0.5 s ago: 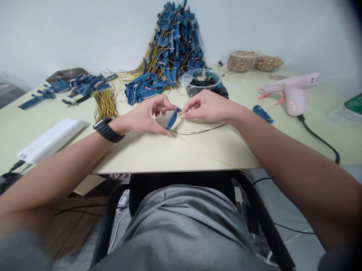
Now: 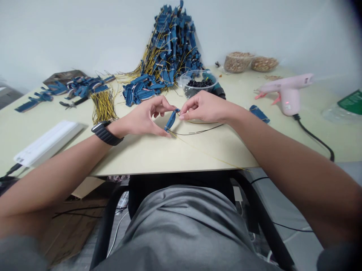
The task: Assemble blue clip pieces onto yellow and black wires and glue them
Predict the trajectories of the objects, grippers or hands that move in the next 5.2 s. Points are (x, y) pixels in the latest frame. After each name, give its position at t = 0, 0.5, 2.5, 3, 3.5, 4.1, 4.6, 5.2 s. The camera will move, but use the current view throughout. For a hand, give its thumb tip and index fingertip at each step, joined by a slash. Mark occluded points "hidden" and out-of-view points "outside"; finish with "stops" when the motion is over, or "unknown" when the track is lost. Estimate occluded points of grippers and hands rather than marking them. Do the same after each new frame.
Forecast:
blue clip piece with wires: (171, 121) (171, 120) hidden hidden hidden (143, 84) (154, 98) (151, 59)
blue clip piece with wires: (259, 114) (259, 114) (259, 113) (179, 69) hidden hidden hidden hidden
right hand: (177, 119)/(181, 120) (176, 120)/(182, 118) (267, 108)/(267, 114) (200, 75)/(201, 76) outside (158, 72)/(152, 76) (161, 92)/(162, 95) (172, 52)/(157, 59)

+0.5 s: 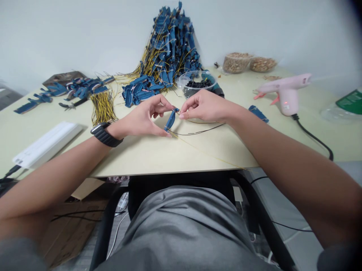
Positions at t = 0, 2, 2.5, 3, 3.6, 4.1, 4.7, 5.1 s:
blue clip piece with wires: (170, 120) hidden hidden hidden (142, 85) (153, 99) (150, 60) (216, 65)
blue clip piece with wires: (259, 114) (259, 112) (179, 73) hidden hidden hidden hidden hidden
right hand: (175, 120)/(182, 119) (266, 108)/(266, 114) (199, 75)/(200, 76) outside (156, 73)/(151, 77) (160, 93)/(161, 96) (171, 53)/(155, 60) (228, 62)/(225, 64)

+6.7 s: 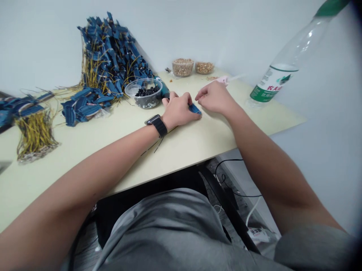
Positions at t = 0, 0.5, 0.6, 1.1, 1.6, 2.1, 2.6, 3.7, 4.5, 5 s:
left hand: (198, 118)/(191, 106) (197, 120)/(189, 107) (198, 120)/(189, 107) (198, 120)/(190, 106) (197, 120)/(189, 106) (197, 120)/(189, 106) (197, 120)/(189, 106) (200, 121)/(193, 106) (189, 106)/(193, 95) (59, 94)/(55, 100)

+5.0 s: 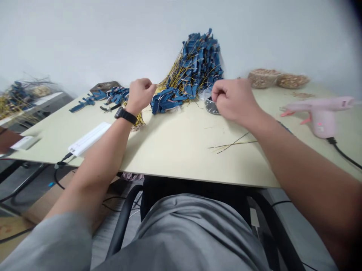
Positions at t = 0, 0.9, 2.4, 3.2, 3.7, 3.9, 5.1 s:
yellow and black wire pair: hidden hidden hidden (189, 102) (193, 105) (193, 105) (166, 144)
left hand: (156, 89)/(154, 93) (179, 115)/(176, 115) (142, 123)/(129, 117) (190, 95)/(187, 99) (202, 100)/(189, 112) (201, 105)/(183, 109) (188, 125)/(185, 125)
right hand: (219, 99)/(216, 102) (199, 116)/(199, 122) (206, 120)/(202, 124) (192, 110)/(194, 110) (192, 104)/(200, 113) (190, 103)/(202, 115) (187, 124)/(195, 125)

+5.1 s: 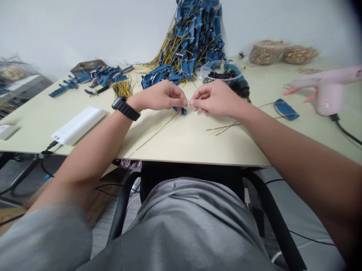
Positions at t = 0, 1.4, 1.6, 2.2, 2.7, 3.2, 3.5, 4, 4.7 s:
yellow and black wire pair: (161, 129) (162, 131) (163, 132) (161, 129) (164, 131) (164, 131) (166, 133) (150, 122) (148, 127)
left hand: (185, 107)/(181, 107) (186, 111)/(184, 114) (186, 112)/(184, 114) (181, 113)/(179, 114) (170, 101)/(172, 99) (182, 103)/(180, 101) (184, 108)/(174, 112) (171, 108)/(165, 106) (196, 126)/(189, 103)
right hand: (183, 106)/(192, 107) (191, 108)/(192, 110) (191, 107)/(192, 109) (183, 107)/(187, 108) (187, 105)/(189, 107) (185, 106)/(188, 106) (179, 102)/(187, 102) (181, 105)/(185, 105) (188, 104)/(190, 105)

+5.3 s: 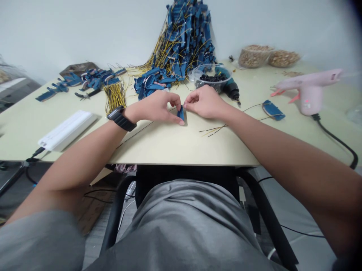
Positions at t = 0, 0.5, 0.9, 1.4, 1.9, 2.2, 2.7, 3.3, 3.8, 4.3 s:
right hand: (181, 109)/(184, 108) (185, 106)/(183, 108) (187, 105)/(182, 108) (188, 106)/(182, 110) (180, 109)/(181, 111) (178, 108)/(180, 112) (184, 107)/(182, 112) stops

